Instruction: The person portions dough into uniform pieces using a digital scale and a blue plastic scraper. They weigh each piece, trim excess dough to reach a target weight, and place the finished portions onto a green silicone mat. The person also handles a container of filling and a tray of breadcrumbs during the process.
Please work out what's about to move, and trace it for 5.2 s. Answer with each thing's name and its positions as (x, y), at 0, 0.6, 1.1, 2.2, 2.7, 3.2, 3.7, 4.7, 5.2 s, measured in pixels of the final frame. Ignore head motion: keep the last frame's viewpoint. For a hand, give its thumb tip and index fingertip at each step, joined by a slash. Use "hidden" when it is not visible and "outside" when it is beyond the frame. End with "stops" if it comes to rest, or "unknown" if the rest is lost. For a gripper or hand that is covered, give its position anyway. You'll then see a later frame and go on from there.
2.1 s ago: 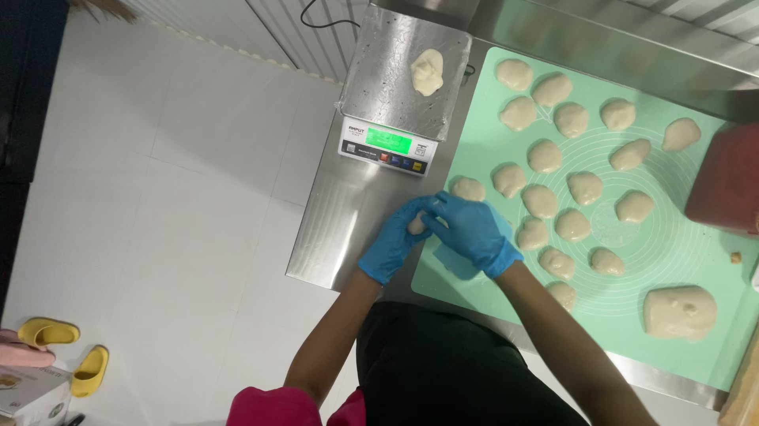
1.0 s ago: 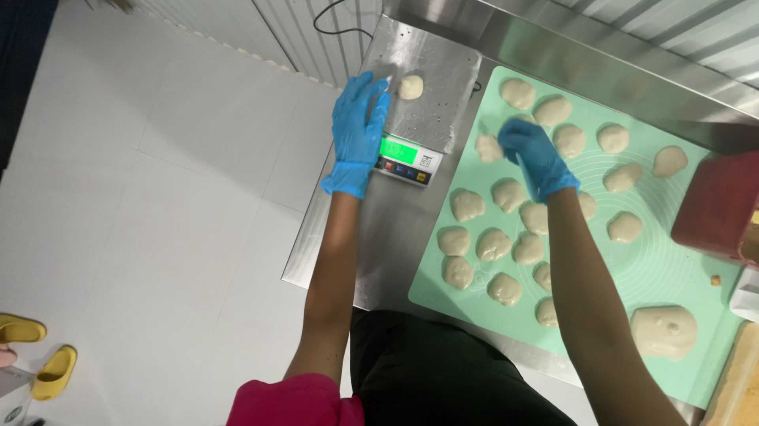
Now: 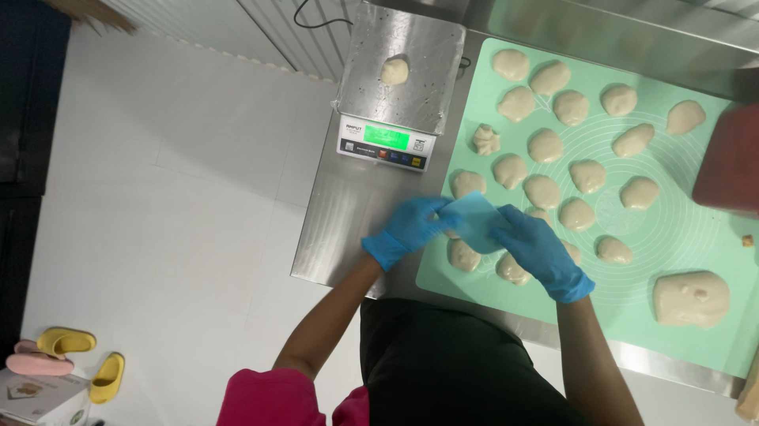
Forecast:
blue plastic scraper: (474, 221) (513, 254) (571, 310) (717, 290) (686, 314) (653, 303) (702, 338) (663, 333) (712, 328)
round dough piece: (395, 70) (392, 50) (608, 166) (684, 217) stops
pale dough piece: hidden hidden hidden (645, 296) (641, 288) (609, 274) (413, 56) (413, 56) (387, 54)
left hand: (449, 210)/(452, 195) (391, 60)/(384, 34) (593, 158)/(602, 154) (644, 300)/(643, 274) (639, 299)/(639, 282) (603, 273)/(613, 265) (438, 58)/(431, 32) (430, 77)/(425, 66) (323, 102)/(318, 86)
right hand: (498, 230)/(496, 212) (537, 270)/(530, 253) (595, 328)/(591, 315) (723, 294)/(727, 292) (684, 321)/(690, 317) (661, 314)/(668, 311) (705, 350)/(708, 342) (664, 338)/(668, 334) (700, 337)/(722, 318)

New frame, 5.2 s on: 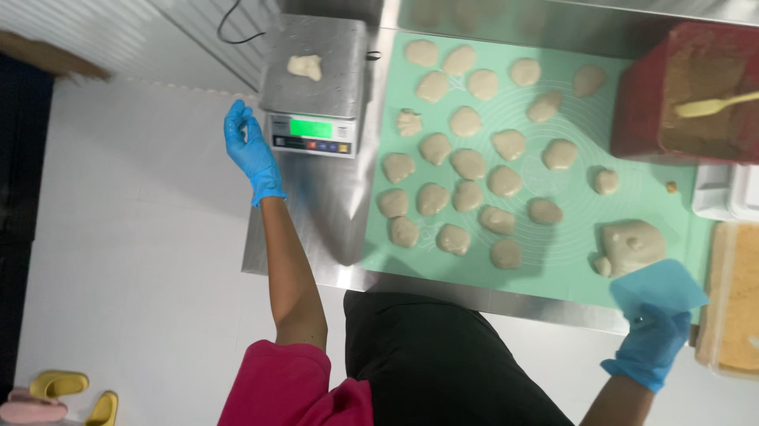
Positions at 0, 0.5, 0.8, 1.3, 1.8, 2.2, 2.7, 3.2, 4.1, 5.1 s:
blue plastic scraper: (658, 291) (404, 100) (325, 75) (435, 187) (449, 251) (457, 255) (447, 211) (348, 113) (563, 312) (574, 360)
pale dough piece: (305, 66) (330, 72) (306, 80) (302, 59) (302, 59) (302, 59) (302, 59) (314, 61) (312, 55) (267, 47)
left hand: (251, 117)/(243, 103) (319, 82)/(320, 50) (320, 86)/(317, 74) (321, 183)/(321, 178) (433, 199)/(444, 194) (431, 213)/(439, 211) (301, 75)/(300, 59) (298, 159)/(302, 149) (509, 264)/(507, 259) (265, 55)/(249, 32)
right hand: (647, 302)/(667, 281) (424, 127)/(429, 76) (346, 89)/(331, 42) (451, 162)/(445, 161) (437, 208)/(433, 192) (435, 216)/(433, 209) (421, 154)/(407, 152) (334, 60)/(333, 56) (594, 278)/(599, 282) (593, 346)/(572, 338)

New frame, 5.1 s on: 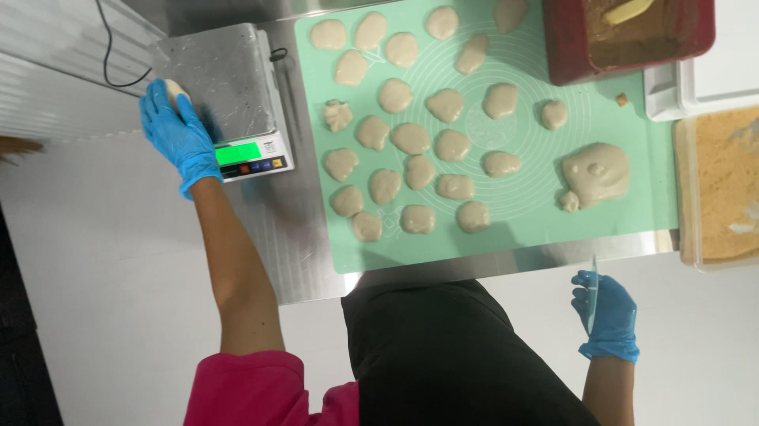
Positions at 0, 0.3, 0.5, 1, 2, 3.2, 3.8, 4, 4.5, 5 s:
blue plastic scraper: (592, 296) (601, 295) (589, 280) (624, 275) (616, 188) (623, 205) (575, 176) (520, 140) (280, 88) (226, 80)
pale dough piece: (176, 92) (184, 80) (387, 74) (569, 148) (554, 159) stops
pale dough piece: hidden hidden hidden hidden (569, 196) (211, 95) (230, 88) (230, 88) (231, 101) (204, 106)
left hand: (179, 99)/(153, 83) (213, 85)/(183, 64) (378, 83)/(374, 71) (565, 137)/(567, 125) (565, 203)/(560, 187) (228, 72)/(224, 66) (183, 156)/(174, 141) (197, 171)/(180, 157) (256, 114)/(232, 74) (234, 100)/(227, 92)
right hand: (606, 277)/(585, 275) (604, 287)/(588, 282) (603, 283)/(596, 273) (631, 276)/(635, 258) (613, 194)/(630, 183) (617, 208)/(629, 204) (581, 189)/(596, 160) (529, 152)/(539, 119) (306, 98)/(282, 39) (253, 90)/(212, 45)

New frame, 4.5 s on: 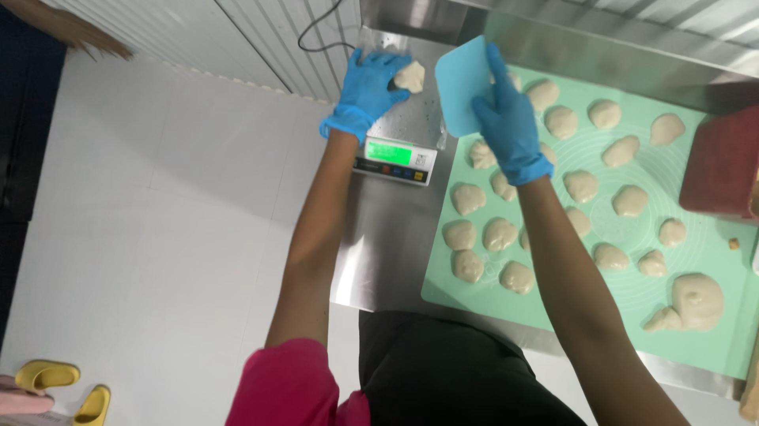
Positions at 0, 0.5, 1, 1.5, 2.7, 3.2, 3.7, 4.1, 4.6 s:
blue plastic scraper: (465, 86) (408, 57) (488, 204) (538, 290) (498, 131) (421, 67) (500, 229) (537, 233) (547, 224)
pale dough piece: (409, 77) (392, 70) (429, 71) (429, 71) (429, 71) (406, 73) (417, 64) stops
left hand: (407, 96)/(408, 54) (397, 76)/(397, 66) (373, 181)/(376, 173) (515, 229)/(523, 226) (417, 88)/(423, 59) (406, 77)/(405, 70) (371, 195)/(374, 180) (408, 207)/(427, 209) (355, 131)/(361, 121)
right hand: (480, 105)/(498, 47) (424, 76)/(418, 23) (505, 184)/(496, 175) (526, 249)/(528, 230) (516, 155)/(526, 118) (438, 95)/(436, 44) (530, 224)/(525, 216) (565, 244)/(556, 228) (552, 246)/(547, 221)

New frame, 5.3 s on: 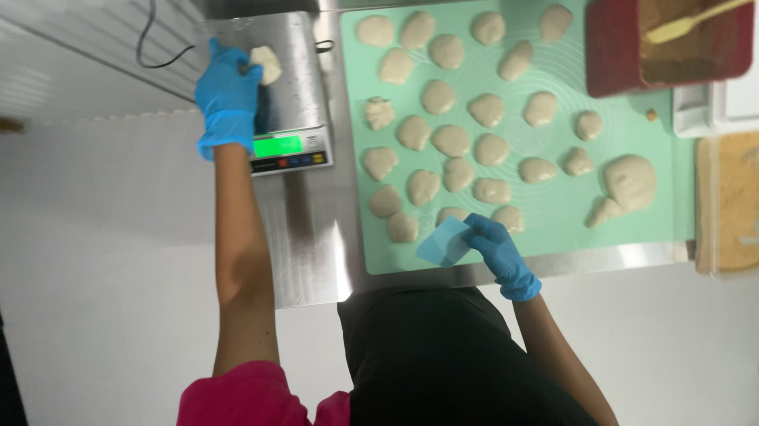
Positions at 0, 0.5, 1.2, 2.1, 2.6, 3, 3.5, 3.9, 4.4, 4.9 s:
blue plastic scraper: (446, 241) (545, 252) (669, 170) (670, 207) (574, 198) (515, 175) (415, 114) (293, 76) (313, 63) (468, 232)
pale dough piece: (266, 64) (495, 132) (590, 191) stops
pale dough piece: hidden hidden (633, 183) (383, 136) (276, 82) (276, 82) (278, 81) (281, 81) (294, 55) (294, 55)
left hand: (258, 69)/(244, 60) (483, 135)/(483, 123) (613, 189)/(615, 175) (350, 115)/(372, 119) (154, 86)/(156, 54) (166, 105)/(162, 85) (271, 101)/(274, 58) (280, 91)/(268, 64) (234, 145)/(241, 136) (431, 184)/(441, 178)
right hand: (470, 239)/(460, 227) (567, 261)/(558, 245) (693, 177)/(690, 167) (679, 224)/(688, 210) (586, 216)/(590, 199) (533, 184)/(538, 155) (431, 129)/(437, 83) (320, 93)/(298, 40) (347, 79)/(336, 58) (440, 199)/(435, 184)

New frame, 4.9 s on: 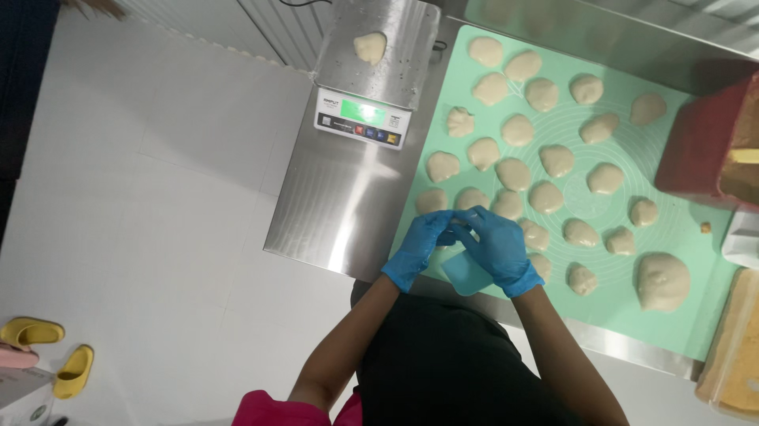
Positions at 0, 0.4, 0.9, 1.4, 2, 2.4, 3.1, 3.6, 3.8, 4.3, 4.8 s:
blue plastic scraper: (467, 272) (486, 282) (497, 250) (412, 231) (393, 123) (430, 230) (513, 299) (537, 341) (546, 353) (587, 380) (652, 326)
pale dough piece: (370, 47) (370, 47) (370, 47) (370, 47) (370, 47) (370, 47) (370, 47) (371, 63) (454, 88) (644, 124) (627, 121)
left hand: (449, 215)/(460, 214) (464, 225)/(473, 225) (434, 186)/(448, 174) (403, 186)/(424, 175) (300, 146)/(292, 127) (415, 177)/(429, 173) (439, 168)/(439, 167) (373, 74)/(364, 54) (451, 95)/(450, 78) (665, 111)/(658, 108) (605, 255)/(613, 251)
right hand: (454, 231)/(455, 216) (471, 239)/(471, 222) (489, 211)/(497, 198) (405, 193)/(401, 180) (381, 69)/(378, 40) (414, 189)/(411, 165) (505, 246)/(501, 232) (541, 294)/(527, 288) (549, 308)/(537, 298) (615, 327)/(597, 319) (675, 317)/(658, 307)

